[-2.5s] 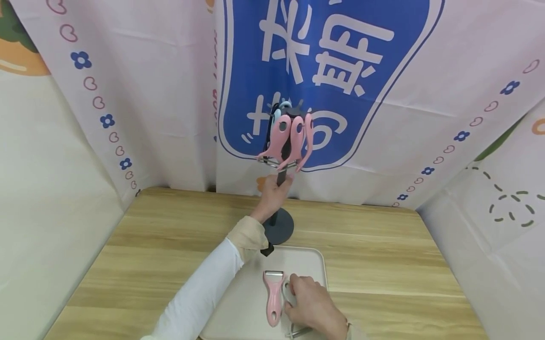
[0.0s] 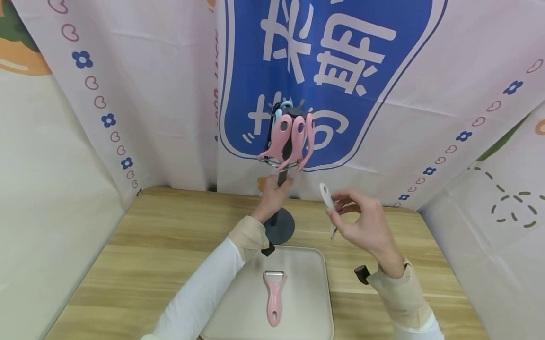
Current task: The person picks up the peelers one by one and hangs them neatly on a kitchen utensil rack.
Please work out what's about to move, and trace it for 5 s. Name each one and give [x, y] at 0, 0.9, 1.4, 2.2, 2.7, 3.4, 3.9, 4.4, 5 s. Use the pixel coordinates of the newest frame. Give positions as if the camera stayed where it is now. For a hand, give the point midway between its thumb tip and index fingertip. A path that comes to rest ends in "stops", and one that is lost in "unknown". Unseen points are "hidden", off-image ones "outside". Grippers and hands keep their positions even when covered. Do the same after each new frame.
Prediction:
white peeler: [329, 205] [328, 180] [330, 168] [334, 145] [333, 130] [320, 123] [316, 125] [315, 128] [313, 130]
right hand: [322, 207] [322, 178] [323, 168] [327, 146] [327, 129] [315, 124] [311, 125] [308, 129] [308, 131]

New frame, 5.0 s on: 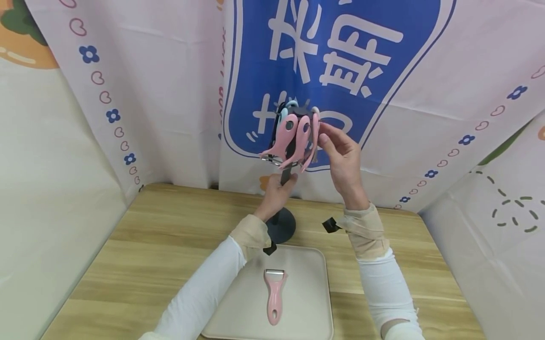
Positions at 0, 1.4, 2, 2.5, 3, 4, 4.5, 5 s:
pink peeler: [274, 295] [274, 295] [275, 297] [274, 299] [273, 299] [286, 273] [302, 240] [315, 210]
right hand: [313, 131] [277, 250] [268, 289] [266, 291] [265, 290] [278, 270] [291, 238] [308, 211]

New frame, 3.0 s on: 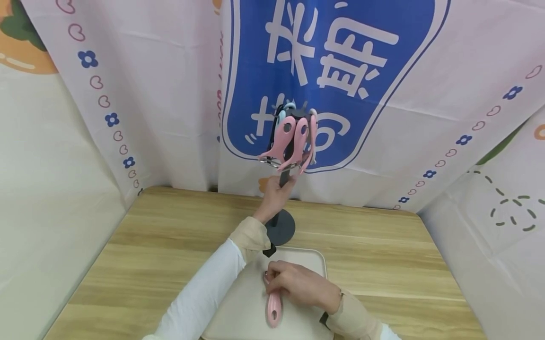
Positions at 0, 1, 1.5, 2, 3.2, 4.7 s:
pink peeler: [273, 301] [286, 274] [301, 241] [314, 211] [334, 151] [317, 110]
right hand: [265, 292] [277, 271] [290, 240] [307, 212] [326, 150] [310, 112]

